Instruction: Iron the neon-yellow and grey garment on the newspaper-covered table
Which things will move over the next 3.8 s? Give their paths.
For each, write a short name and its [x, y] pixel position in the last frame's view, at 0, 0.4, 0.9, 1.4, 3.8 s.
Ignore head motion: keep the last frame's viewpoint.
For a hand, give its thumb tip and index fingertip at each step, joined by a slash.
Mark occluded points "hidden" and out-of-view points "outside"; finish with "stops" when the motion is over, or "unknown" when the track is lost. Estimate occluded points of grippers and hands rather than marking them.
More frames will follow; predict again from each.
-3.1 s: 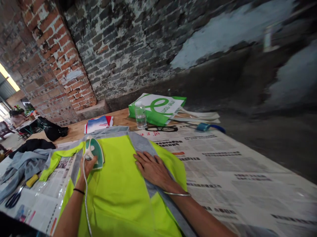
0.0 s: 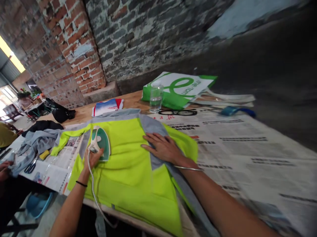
white and teal iron: [99, 144] [97, 151] [98, 154] [113, 154] [122, 135]
left hand: [102, 148]/[98, 146] [89, 176]/[87, 170] [108, 203]/[108, 198] [105, 205]/[111, 201] [113, 207]/[119, 203]
right hand: [143, 145]/[142, 138] [141, 149]/[141, 146] [89, 144]/[96, 135] [106, 148]/[107, 138] [121, 128]/[119, 125]

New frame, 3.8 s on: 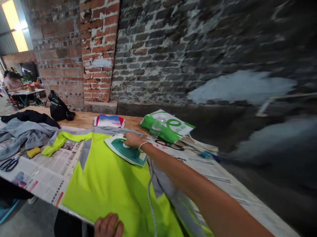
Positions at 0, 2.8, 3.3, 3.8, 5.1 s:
white and teal iron: [126, 149] [128, 166] [123, 180] [128, 149] [126, 146]
right hand: [126, 143]/[124, 139] [126, 156]/[121, 155] [122, 170]/[118, 167] [127, 141]/[126, 139] [127, 140]/[125, 136]

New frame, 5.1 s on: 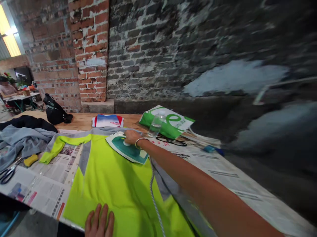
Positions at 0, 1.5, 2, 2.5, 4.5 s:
white and teal iron: [127, 147] [127, 155] [122, 193] [115, 150] [131, 183]
right hand: [127, 141]/[125, 137] [127, 148]/[123, 147] [123, 185]/[116, 181] [115, 141]/[113, 140] [127, 173]/[123, 171]

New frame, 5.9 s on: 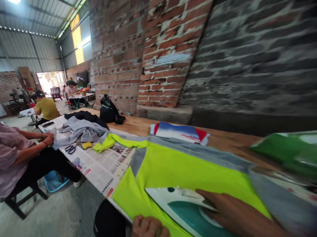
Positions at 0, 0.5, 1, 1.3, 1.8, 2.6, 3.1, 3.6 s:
white and teal iron: [193, 212] [211, 177] [205, 198] [200, 216] [186, 166] [198, 214] [220, 176] [227, 169]
right hand: [203, 206]/[187, 195] [211, 166]/[203, 162] unknown

